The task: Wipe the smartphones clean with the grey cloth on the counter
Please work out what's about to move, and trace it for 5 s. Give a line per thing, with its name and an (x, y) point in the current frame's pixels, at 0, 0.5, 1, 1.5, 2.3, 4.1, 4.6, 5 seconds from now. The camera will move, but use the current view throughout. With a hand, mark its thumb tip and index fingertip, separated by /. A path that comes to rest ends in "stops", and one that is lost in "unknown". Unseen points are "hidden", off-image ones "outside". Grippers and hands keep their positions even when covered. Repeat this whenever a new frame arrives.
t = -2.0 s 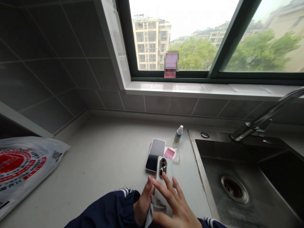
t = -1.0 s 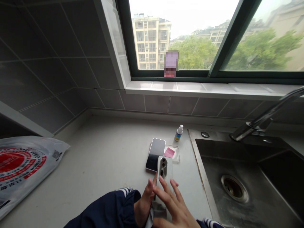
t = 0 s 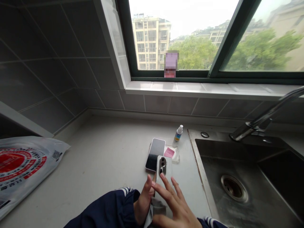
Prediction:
pale green smartphone: (160, 189) (161, 189) (161, 187) (161, 188) (161, 190) (159, 190) (160, 196) (163, 197)
grey cloth: (157, 207) (157, 204) (158, 196) (159, 197) (184, 177) (165, 179) (166, 175) (169, 172)
right hand: (156, 216)/(154, 216) (167, 199)/(157, 190) (158, 227)/(161, 205) (172, 199)/(167, 197) (201, 168)/(200, 164) (164, 203)/(157, 188) (160, 212)/(159, 178) (171, 191)/(171, 167)

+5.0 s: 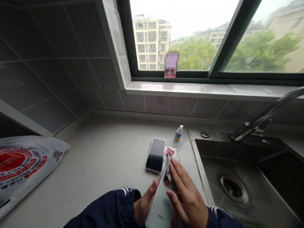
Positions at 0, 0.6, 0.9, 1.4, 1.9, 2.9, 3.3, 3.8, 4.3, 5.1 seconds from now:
pale green smartphone: (163, 196) (165, 203) (165, 199) (164, 198) (167, 170) (166, 169) (156, 176) (156, 174) (163, 189) (159, 185)
grey cloth: (169, 172) (172, 171) (181, 178) (182, 184) (186, 179) (186, 175) (167, 190) (164, 187) (171, 179) (164, 181)
left hand: (157, 177)/(175, 173) (161, 181)/(182, 187) (159, 177)/(177, 177) (160, 174)/(186, 196) (145, 162)/(174, 173) (142, 162)/(167, 165) (145, 159)/(170, 170) (145, 159)/(173, 168) (155, 169)/(176, 171) (151, 165)/(171, 171)
right hand: (171, 190)/(171, 166) (180, 184)/(173, 170) (181, 174)/(178, 168) (180, 170)/(173, 171) (192, 167)/(188, 161) (188, 179)/(188, 172) (168, 210)/(159, 203) (156, 221)/(152, 188) (169, 189)/(169, 167) (162, 210)/(157, 185)

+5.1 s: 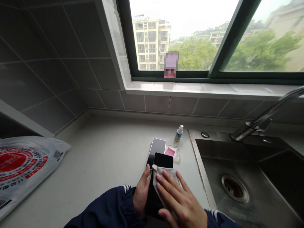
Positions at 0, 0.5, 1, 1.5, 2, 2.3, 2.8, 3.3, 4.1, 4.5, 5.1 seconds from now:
pale green smartphone: (160, 186) (162, 189) (162, 190) (163, 193) (162, 190) (162, 188) (162, 194) (161, 185) (162, 193) (161, 189) (157, 181)
grey cloth: (165, 182) (166, 183) (167, 184) (165, 184) (161, 198) (168, 188) (174, 173) (163, 195) (174, 170) (166, 179) (172, 198)
left hand: (152, 165)/(172, 171) (153, 165)/(174, 171) (152, 167)/(177, 178) (156, 167)/(176, 174) unknown
right hand: (163, 210)/(158, 186) (159, 224)/(156, 184) (160, 222)/(155, 188) outside/(156, 183) (158, 224)/(152, 217) (167, 211)/(160, 201) (174, 191)/(166, 177) (161, 226)/(158, 219) (175, 188)/(171, 168) (170, 203)/(164, 190) (170, 215)/(169, 216)

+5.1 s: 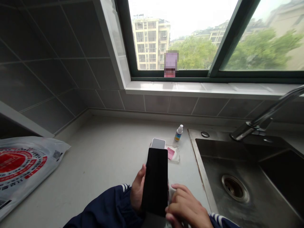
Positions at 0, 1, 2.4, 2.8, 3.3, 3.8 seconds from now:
pale green smartphone: (156, 181) (163, 166) (173, 160) (171, 161) (173, 159) (173, 159)
pink-edged smartphone: (158, 145) (158, 145) (156, 155) (155, 155) (159, 157) (161, 187)
grey cloth: (171, 198) hidden (191, 212) (191, 210) (192, 205) (191, 198)
left hand: (146, 163)/(165, 170) (153, 165)/(169, 177) (155, 161)/(146, 148) (154, 160)/(149, 150) (154, 166)/(155, 152) (163, 193)/(172, 175)
right hand: (169, 215)/(168, 216) (170, 185)/(167, 194) (177, 172)/(179, 175) (177, 174)/(178, 170) (184, 166)/(183, 167) (194, 161)/(190, 161)

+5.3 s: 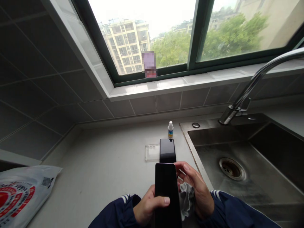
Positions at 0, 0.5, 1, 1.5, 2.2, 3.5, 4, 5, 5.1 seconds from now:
pink-edged smartphone: (167, 196) (166, 195) (164, 192) (151, 177) (159, 190) (158, 188) (157, 186) (160, 191) (160, 192)
grey cloth: (186, 199) (186, 201) (184, 193) (171, 176) (174, 167) (157, 192) (153, 203) (156, 202) (157, 193)
left hand: (170, 200)/(178, 186) (170, 199)/(178, 184) (167, 197)/(174, 182) (152, 178)/(159, 165) (149, 167)/(175, 182) (146, 166)/(163, 169) (137, 167)/(165, 169) unknown
right hand: (185, 164)/(176, 166) (183, 166)/(175, 167) (182, 167)/(173, 166) (174, 172)/(170, 167) (174, 177)/(173, 169) outside/(151, 187) (155, 223)/(146, 213) (155, 226)/(148, 200) (157, 217)/(150, 190)

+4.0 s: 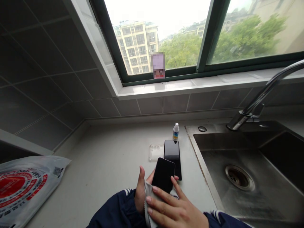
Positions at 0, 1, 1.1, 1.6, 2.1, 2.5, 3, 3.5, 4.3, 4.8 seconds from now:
pink-edged smartphone: (161, 186) (164, 192) (164, 192) (162, 196) (160, 193) (157, 187) (157, 186) (160, 184) (161, 187) (163, 195)
grey cloth: (157, 203) (160, 202) (161, 193) (166, 177) (168, 173) (166, 179) (159, 192) (152, 203) (150, 198) (162, 187)
right hand: (159, 223)/(149, 212) (159, 226)/(152, 199) (161, 216)/(155, 189) (171, 193)/(166, 171) (175, 187)/(170, 167) (172, 194)/(165, 176) (166, 217)/(161, 200) (160, 223)/(152, 218) (156, 221)/(146, 207) (162, 209)/(158, 180)

